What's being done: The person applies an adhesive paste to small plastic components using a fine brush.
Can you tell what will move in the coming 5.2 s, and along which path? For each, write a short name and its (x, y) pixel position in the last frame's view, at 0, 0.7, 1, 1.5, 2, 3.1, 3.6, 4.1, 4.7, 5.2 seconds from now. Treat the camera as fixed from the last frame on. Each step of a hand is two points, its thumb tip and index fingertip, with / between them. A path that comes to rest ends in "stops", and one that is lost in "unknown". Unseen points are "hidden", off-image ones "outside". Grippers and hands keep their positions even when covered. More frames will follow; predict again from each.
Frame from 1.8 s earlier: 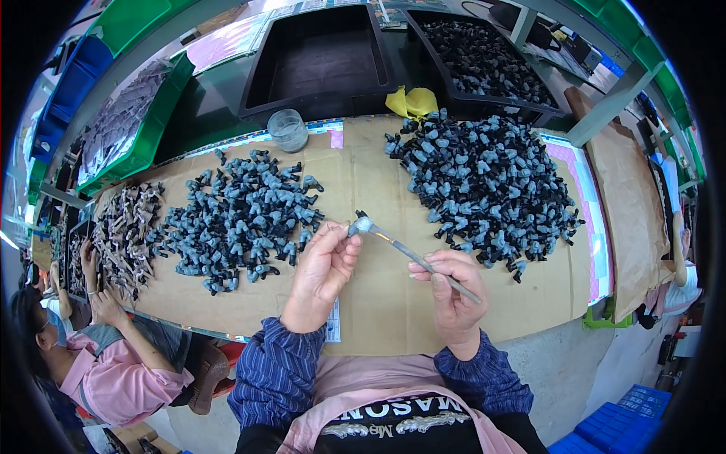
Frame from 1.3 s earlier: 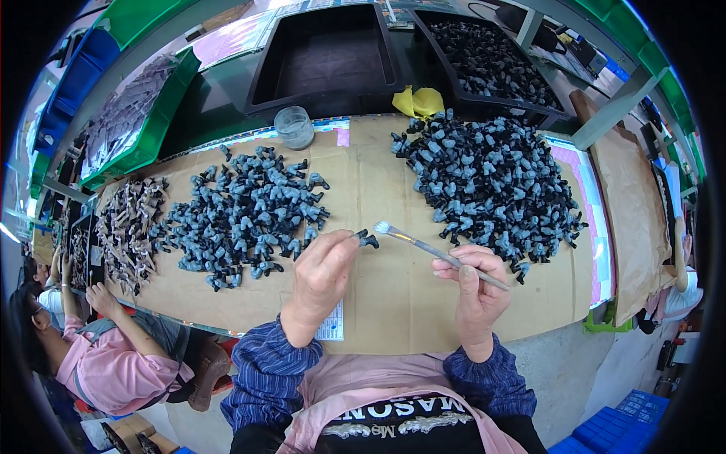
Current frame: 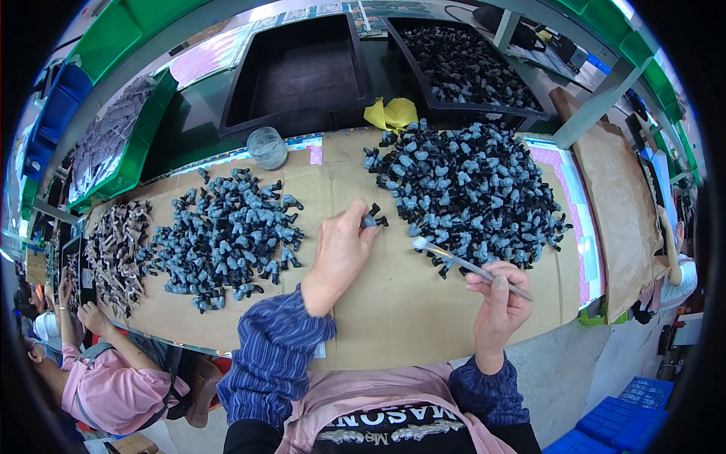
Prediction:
fine brush with grey handle: (472, 268) (444, 256) (429, 263) (411, 269) (425, 266) (462, 269) (440, 258) (397, 272) (432, 263) (410, 276)
small grey and black plastic part: (372, 218) (370, 241) (362, 241) (349, 229) (353, 245) hidden hidden hidden hidden hidden
small grey and black plastic part: hidden hidden hidden hidden hidden hidden (354, 228) (342, 222) (350, 251) (337, 247)
left hand: (375, 226)/(363, 217) (363, 249)/(359, 239) (362, 250)/(355, 245) (350, 238)/(343, 240) (340, 251)/(340, 243) (368, 197)/(376, 188) (350, 228)/(347, 222) (336, 226)/(336, 228) (336, 262)/(341, 253) (329, 263)/(332, 256)
right hand: (499, 276)/(492, 272) (459, 263)/(456, 255) (442, 270)/(441, 263) (420, 276)/(419, 272) (438, 273)/(435, 267) (482, 276)/(476, 272) (458, 266)/(452, 258) (402, 282)/(405, 276) (453, 271)/(447, 266) (431, 283)/(425, 277)

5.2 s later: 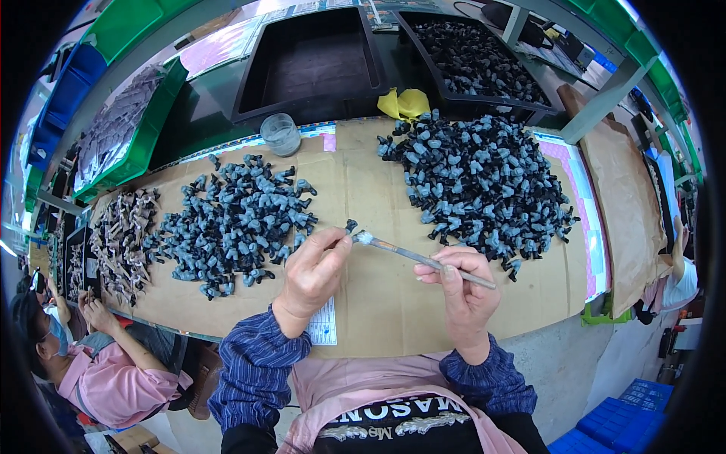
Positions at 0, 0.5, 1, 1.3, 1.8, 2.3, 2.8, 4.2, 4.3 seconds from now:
fine brush with grey handle: (425, 260) (449, 263) (479, 257) (481, 252) (427, 253) (440, 247) (423, 258) (501, 253) (498, 252)
small grey and black plastic part: hidden hidden (383, 147) (369, 170) (363, 222) (364, 228) (359, 221) hidden hidden
left hand: (342, 248)/(347, 240) (252, 217)/(251, 208) (382, 152)/(375, 147) (374, 177)/(371, 171) (353, 227)/(358, 227) (356, 241)/(356, 227) (353, 238)/(352, 231) (410, 195)/(405, 186) (405, 208)/(403, 196)
right hand: (446, 267)/(440, 261) (462, 270)/(460, 263) (498, 264)/(493, 259) (501, 261)/(497, 255) (440, 262)/(440, 252) (457, 255)/(452, 246) (429, 264)/(430, 261) (522, 266)/(518, 257) (520, 266)/(515, 257)

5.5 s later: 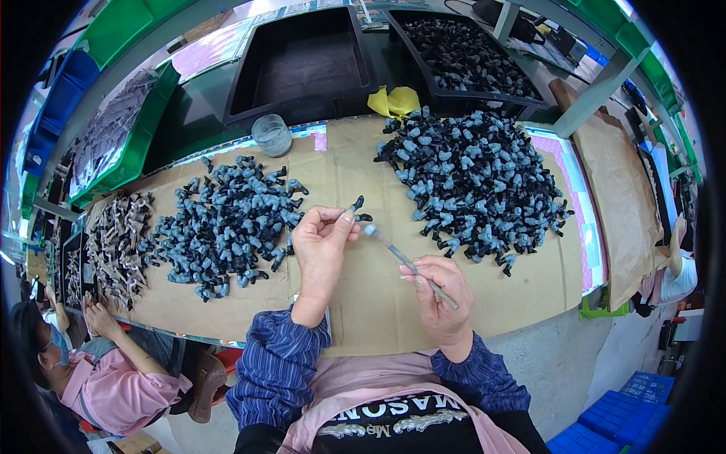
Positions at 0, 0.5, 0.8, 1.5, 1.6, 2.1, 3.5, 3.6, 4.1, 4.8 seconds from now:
fine brush with grey handle: (412, 267) (426, 249) (427, 260) (474, 258) (480, 258) (467, 252) (426, 255) (416, 256) (409, 273) (394, 281)
small grey and black plastic part: (357, 211) (373, 244) (353, 233) hidden hidden hidden hidden hidden hidden hidden
small grey and black plastic part: hidden hidden hidden hidden hidden (357, 213) (358, 241) (358, 243) (341, 239) (310, 237)
left hand: (348, 214)/(346, 214) (355, 262)/(361, 257) (342, 250)/(346, 242) (389, 181)/(400, 173) (391, 183)/(400, 175) (358, 210)/(356, 200) (344, 256)/(350, 247) (344, 258)/(351, 249) (335, 247)/(332, 240) (302, 232)/(296, 235)
right hand: (415, 274)/(419, 270) (443, 253)/(439, 245) (439, 266)/(436, 259) (493, 265)/(488, 259) (498, 266)/(494, 260) (486, 262)/(481, 253) (443, 265)/(440, 254) (434, 262)/(430, 253) (418, 282)/(421, 278) (402, 286)/(403, 283)

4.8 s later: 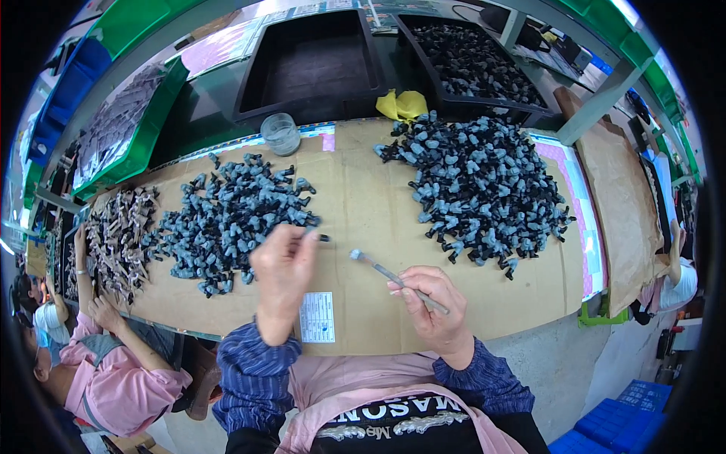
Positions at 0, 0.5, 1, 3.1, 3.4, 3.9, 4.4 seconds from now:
fine brush with grey handle: (399, 281) (478, 268) (479, 258) (416, 264) (402, 274) (388, 276) (484, 262)
small grey and black plastic part: hidden hidden hidden (352, 245) (338, 245) (316, 241) hidden
left hand: (308, 231)/(303, 233) (405, 199)/(417, 193) (377, 214)/(385, 207) (339, 261)/(344, 256) (332, 251)/(325, 247) (312, 240)/(305, 242) (402, 219)/(411, 202)
right hand: (408, 287)/(409, 283) (491, 278)/(490, 271) (497, 269)/(495, 261) (432, 267)/(427, 261) (412, 281)/(413, 276) (394, 280)/(395, 275) (506, 272)/(502, 267)

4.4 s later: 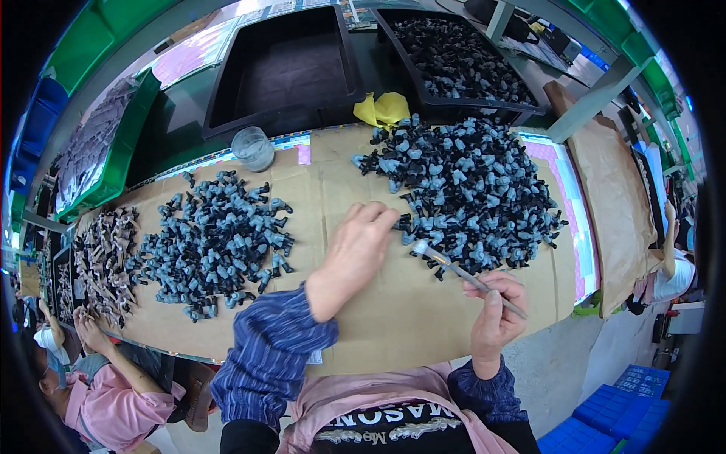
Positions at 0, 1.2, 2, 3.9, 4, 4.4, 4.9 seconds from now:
fine brush with grey handle: (472, 279) (398, 270) (414, 268) (489, 278) (489, 277) (445, 266) (416, 277)
small grey and black plastic part: (402, 222) (332, 227) (332, 250) hidden hidden hidden hidden
small grey and black plastic part: hidden hidden hidden hidden hidden (375, 233) (354, 231)
left hand: (385, 233)/(394, 217) (331, 229)/(329, 234) (323, 258)/(326, 252) (398, 243)/(402, 231) (401, 239)/(405, 228) (368, 241)/(367, 234) (347, 233)/(347, 235)
right hand: (494, 290)/(490, 284) (412, 282)/(410, 271) (432, 279)/(431, 269) (508, 289)/(504, 281) (510, 289)/(506, 281) (463, 277)/(459, 267) (423, 284)/(426, 281)

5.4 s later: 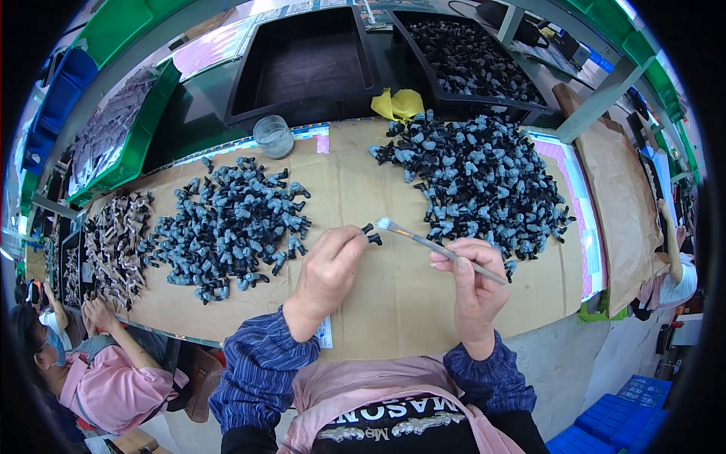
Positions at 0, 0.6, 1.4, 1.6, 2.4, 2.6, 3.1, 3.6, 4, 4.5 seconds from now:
fine brush with grey handle: (442, 251) (420, 266) (449, 264) (467, 252) (416, 242) (412, 253) (425, 252) (410, 248) (397, 264) (414, 247)
small grey and black plastic part: (370, 235) (352, 229) hidden hidden hidden hidden hidden hidden hidden hidden
small grey and black plastic part: (380, 153) (380, 153) (380, 153) (380, 153) (363, 217) (352, 212) (345, 223) (352, 236) (322, 234) (186, 200)
left hand: (354, 249)/(361, 239) (343, 240)/(344, 232) (268, 203)/(263, 195) (351, 163)/(355, 151) (356, 223)/(349, 218) (350, 221)/(344, 216) (337, 231)/(334, 224) (341, 260)/(344, 243) (315, 245)/(310, 234) (191, 207)/(186, 203)
right hand: (455, 259)/(453, 251) (431, 273)/(428, 264) (461, 270)/(459, 264) (484, 261)/(480, 254) (424, 250)/(424, 243) (419, 260)/(421, 256) (436, 261)/(437, 255) (426, 249)/(422, 244) (413, 266)/(410, 262) (436, 251)/(433, 248)

